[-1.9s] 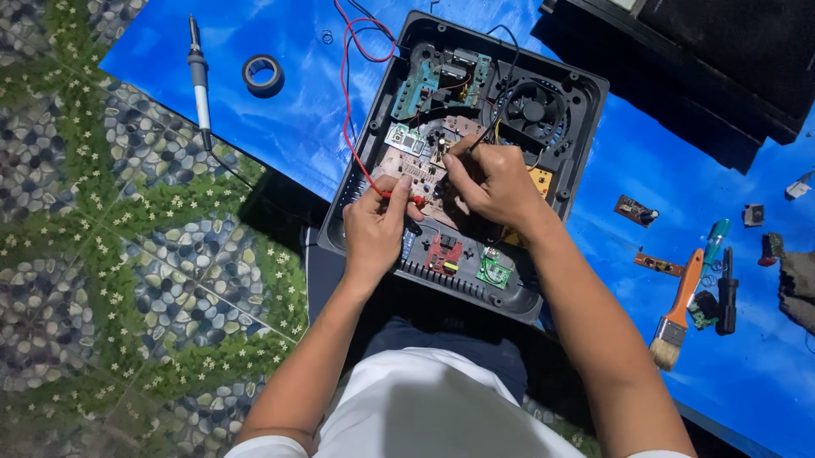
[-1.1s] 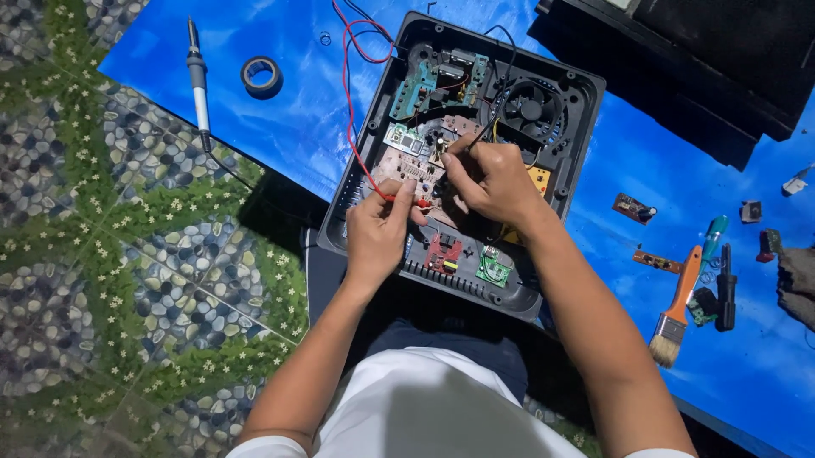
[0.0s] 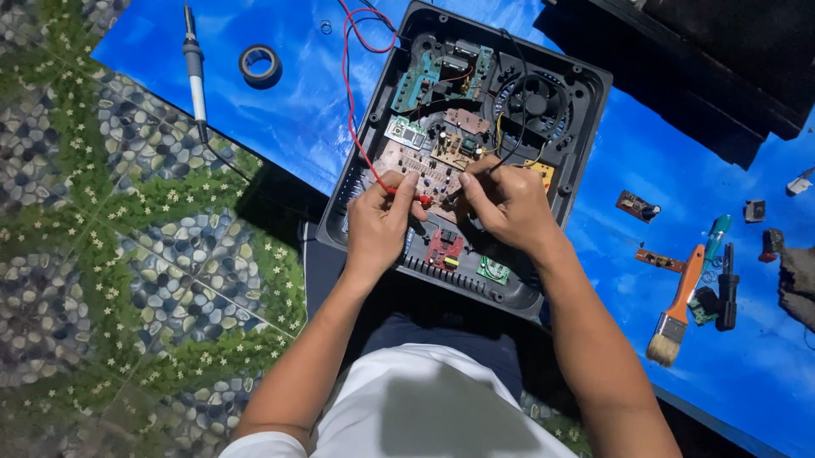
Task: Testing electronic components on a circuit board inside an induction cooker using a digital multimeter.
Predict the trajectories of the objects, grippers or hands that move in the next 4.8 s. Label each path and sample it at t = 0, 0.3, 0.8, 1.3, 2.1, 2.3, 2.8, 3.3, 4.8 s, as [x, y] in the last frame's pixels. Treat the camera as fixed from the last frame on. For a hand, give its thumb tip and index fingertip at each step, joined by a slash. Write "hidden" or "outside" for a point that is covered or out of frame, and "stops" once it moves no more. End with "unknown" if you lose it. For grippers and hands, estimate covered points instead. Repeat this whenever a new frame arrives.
red multimeter probe: [407, 196] [408, 194] [410, 194] [410, 195] [412, 194] [417, 197] [433, 197] [432, 197] [425, 194]
black multimeter probe: [472, 182] [474, 182] [475, 181] [476, 181] [477, 181] [478, 182] [494, 174] [492, 175] [487, 173]
left hand: [413, 176]/[421, 201] [414, 176]/[422, 201] [416, 175]/[422, 201] [417, 175]/[423, 201] [419, 176]/[425, 202] [422, 178]/[431, 204] [440, 179]/[447, 206] [438, 179]/[446, 205] [430, 175]/[437, 200]
right hand: [463, 178]/[490, 206] [465, 177]/[490, 206] [465, 176]/[490, 203] [467, 175]/[490, 203] [468, 173]/[487, 199] [467, 175]/[484, 200] [488, 161]/[486, 172] stops

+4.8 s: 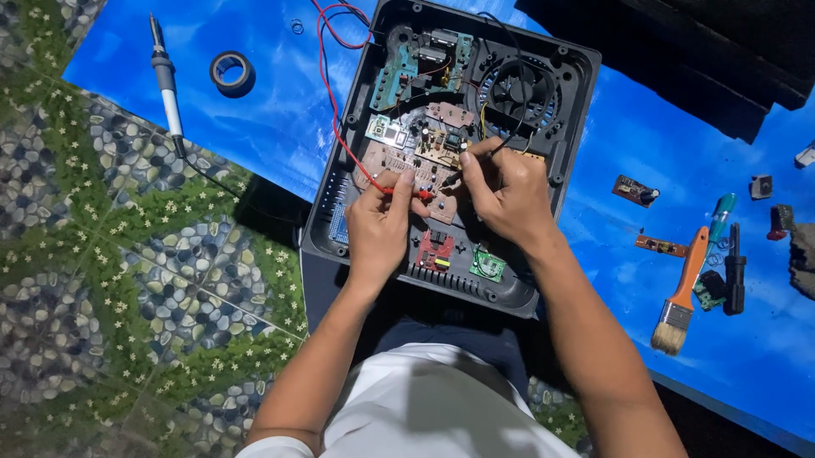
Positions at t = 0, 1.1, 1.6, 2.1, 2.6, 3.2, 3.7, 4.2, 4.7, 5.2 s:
red multimeter probe: [406, 193] [407, 193] [407, 194] [406, 198] [392, 233] [404, 242] stops
black multimeter probe: [471, 165] [470, 168] [470, 170] [471, 169] [473, 177] [459, 226] [459, 228] [457, 233] [454, 241] [453, 244]
left hand: [409, 173]/[420, 198] [411, 173]/[422, 196] [409, 173]/[421, 196] [409, 180]/[422, 202] [396, 216]/[407, 240] [412, 227]/[416, 255] [418, 233]/[420, 261] stops
right hand: [469, 152]/[468, 167] [464, 158]/[470, 172] [464, 160]/[466, 168] [466, 160]/[468, 171] [468, 165]/[465, 176] [448, 224]/[446, 225] [450, 224]/[447, 226] [450, 231]/[446, 232] [445, 235]/[443, 236] [444, 240]/[439, 241]

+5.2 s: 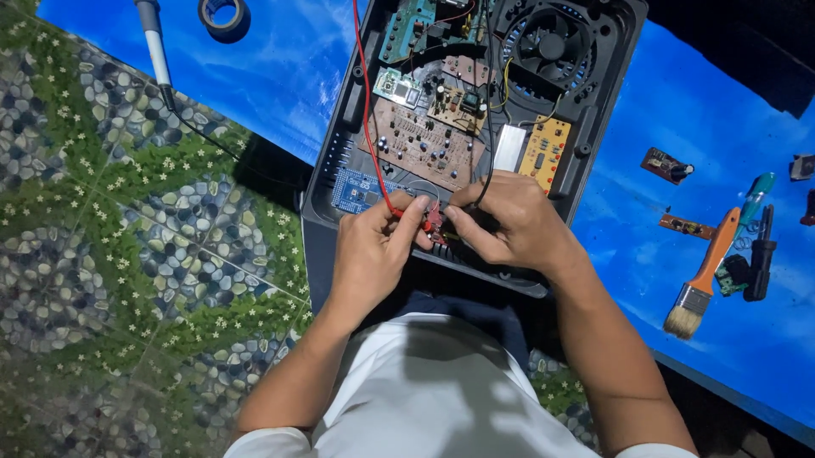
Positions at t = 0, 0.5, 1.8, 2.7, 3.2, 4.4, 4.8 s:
red multimeter probe: [411, 219] [412, 218] [410, 209] [411, 211] [409, 211] [414, 208] [408, 199]
black multimeter probe: [465, 212] [464, 210] [477, 191] [491, 184] [496, 182] [478, 188] [548, 142]
left hand: [424, 201]/[428, 230] [425, 202]/[429, 232] [418, 191]/[424, 220] [418, 191]/[424, 221] [417, 191]/[423, 221] [421, 192]/[425, 220] [415, 182]/[425, 193]
right hand: [455, 208]/[449, 208] [453, 204]/[451, 204] [469, 182]/[468, 189] [487, 167]/[485, 185] [493, 165]/[489, 182] [472, 180]/[472, 183] [557, 124]/[556, 129]

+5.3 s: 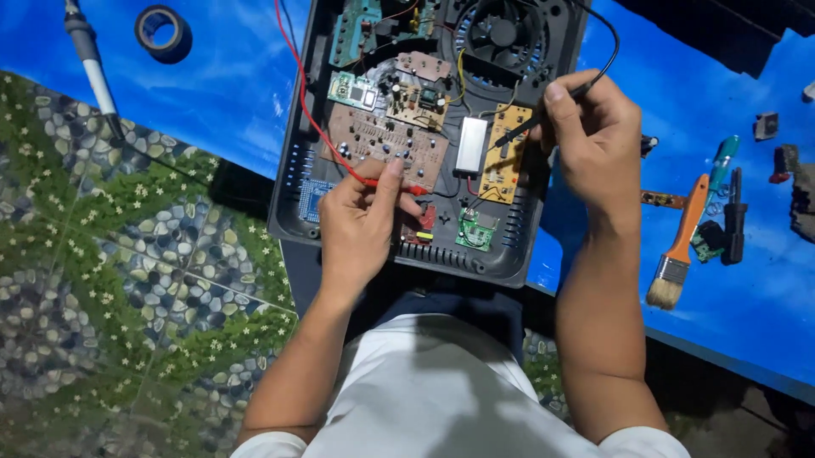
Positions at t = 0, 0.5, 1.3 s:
red multimeter probe: [395, 186] [407, 168] [466, 158]
black multimeter probe: [540, 116] [561, 106] [552, 121]
left hand: [398, 169]/[409, 185] [409, 147]/[421, 166] [479, 138]/[480, 163]
right hand: [551, 94]/[547, 99] [569, 82]/[569, 81] [536, 122]/[541, 125]

